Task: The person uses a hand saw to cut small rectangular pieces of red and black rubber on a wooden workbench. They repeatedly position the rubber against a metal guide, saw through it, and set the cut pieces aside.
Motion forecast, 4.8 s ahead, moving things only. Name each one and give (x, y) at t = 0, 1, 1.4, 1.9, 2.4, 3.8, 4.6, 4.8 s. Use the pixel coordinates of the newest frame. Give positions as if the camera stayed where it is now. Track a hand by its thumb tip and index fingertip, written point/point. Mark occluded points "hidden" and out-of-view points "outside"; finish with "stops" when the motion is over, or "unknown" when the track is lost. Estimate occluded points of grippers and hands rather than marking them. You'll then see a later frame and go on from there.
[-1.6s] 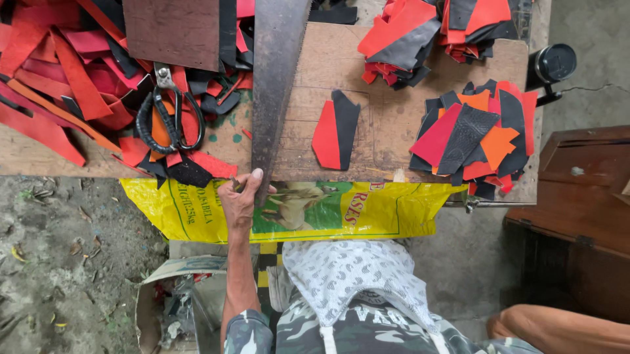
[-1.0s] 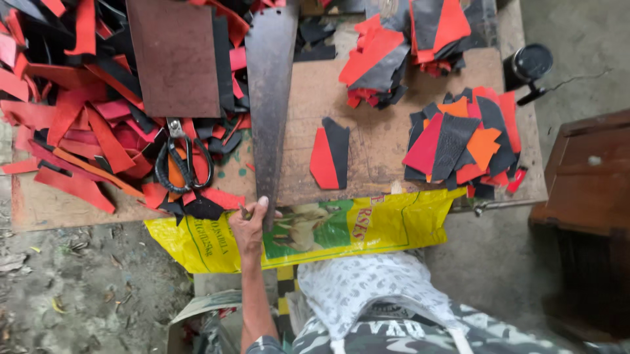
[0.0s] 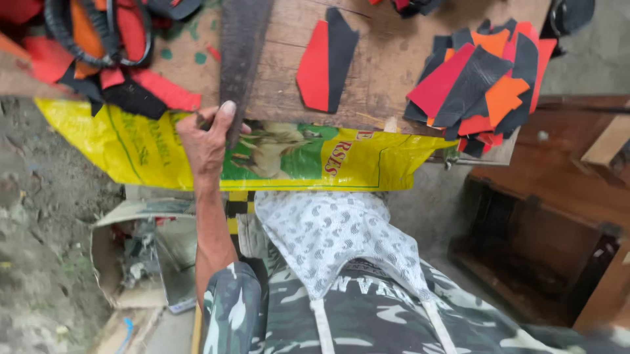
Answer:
hand saw blade: (243, 39) (230, 8) (230, 12) (234, 12) (241, 5) (239, 18) (271, 24) (276, 23)
red and black rubber piece: (327, 62) (326, 86) (325, 82) (329, 84) (335, 84) (305, 78) (302, 70) (300, 68)
small metal knife: (204, 123) (182, 134) (182, 132) (185, 133) (190, 140) (190, 140) (232, 142) (238, 146)
left hand: (230, 106)/(239, 125) (210, 115)/(219, 131) (210, 113)/(220, 129) (214, 116)/(222, 132) (219, 118)/(227, 137) (219, 128)/(226, 135) (243, 146)/(259, 144) (251, 150)/(265, 147)
right hand: (531, 182)/(557, 146) (329, 63)/(326, 23) (369, 103)/(375, 71) (350, 106)/(368, 81) (388, 66)/(390, 40) (324, 95)/(331, 63) (320, 113)/(320, 75) (320, 112)/(318, 75)

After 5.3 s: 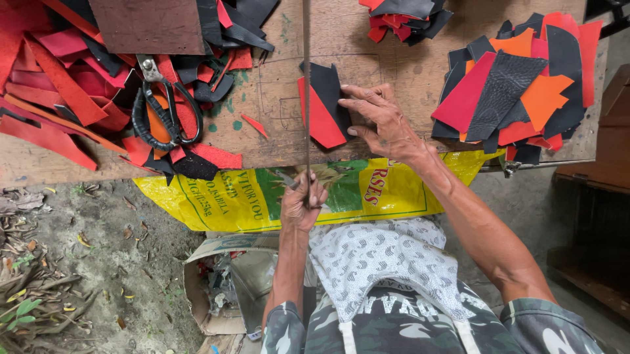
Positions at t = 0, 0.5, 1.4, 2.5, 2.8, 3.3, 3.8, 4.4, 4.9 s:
hand saw blade: (306, 69) (304, 70) (316, 70) (311, 69) (307, 67) (313, 68) (313, 70) (317, 71) (318, 72)
red and black rubber piece: (325, 105) (324, 105) (328, 105) (327, 102) (325, 102) (327, 103) (328, 103) (303, 108) (303, 108)
small metal knife: (288, 181) (291, 182) (294, 183) (294, 183) (295, 183) (299, 188) (296, 189) (299, 189) (312, 187)
left hand: (303, 177)/(312, 177) (302, 175)/(312, 178) (306, 173)/(314, 181) (304, 173)/(316, 176) (304, 173)/(317, 175) (309, 175)/(319, 186) (307, 173)/(316, 180) (310, 174)/(321, 178) (325, 172)/(330, 168)
right hand: (353, 135)/(343, 103) (354, 133)/(344, 103) (358, 127)/(350, 101) (352, 135)/(347, 103) (351, 136)/(347, 105) (350, 138)/(344, 105) (336, 144)/(337, 114) (338, 135)/(338, 109) (346, 131)/(326, 91)

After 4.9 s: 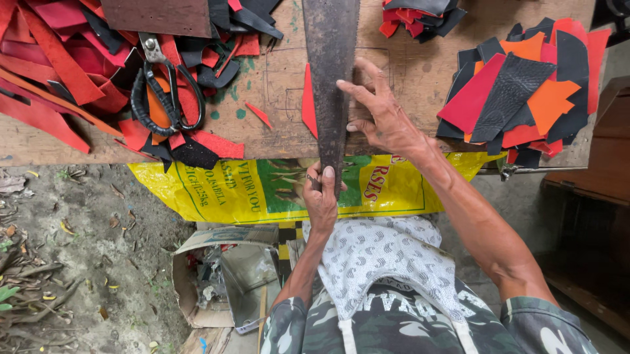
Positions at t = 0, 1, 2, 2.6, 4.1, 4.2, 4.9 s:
hand saw blade: (331, 67) (331, 66) (335, 71) (337, 62) (279, 50) (282, 48) (295, 47)
red and black rubber piece: (311, 101) (311, 101) (311, 101) (311, 101) (332, 92) (332, 91) (343, 90)
small metal knife: (315, 183) (311, 182) (267, 186) (297, 170) hidden hidden hidden
left hand: (329, 168)/(334, 164) (326, 171)/(330, 168) (273, 167)/(269, 141) (283, 167)/(288, 152) (281, 167)/(285, 168) (293, 165)/(290, 164) (300, 161)/(295, 156)
right hand: (354, 128)/(338, 86) (354, 130)/(338, 94) (332, 136)/(330, 79) (333, 133)/(335, 75) (345, 139)/(345, 103) (342, 139)/(345, 104) (344, 137)/(352, 113)

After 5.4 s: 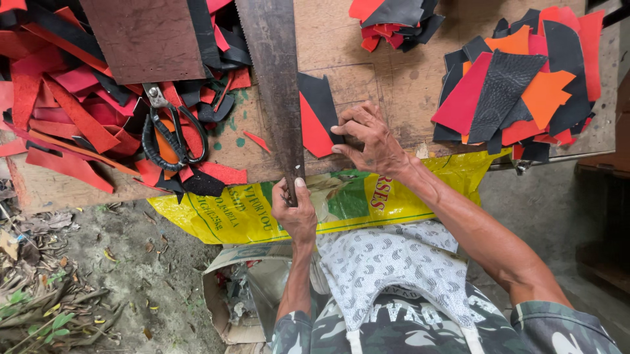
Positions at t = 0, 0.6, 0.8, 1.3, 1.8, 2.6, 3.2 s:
hand saw blade: (278, 77) (279, 79) (282, 75) (308, 77) (322, 81) (290, 85) (317, 89)
red and black rubber piece: (317, 115) (312, 123) (310, 124) (295, 133) stops
small metal knife: hidden hidden hidden hidden hidden (291, 205) (314, 210)
left hand: (299, 180)/(293, 178) (300, 180)/(295, 179) (304, 187)/(299, 184) (332, 201)/(314, 172) (328, 192)/(325, 188) (306, 196)/(315, 194) (329, 195)/(332, 189)
right hand: (336, 152)/(337, 133) (339, 149)/(338, 133) (342, 150)/(337, 133) (349, 149)/(341, 99) (349, 149)/(332, 109) stops

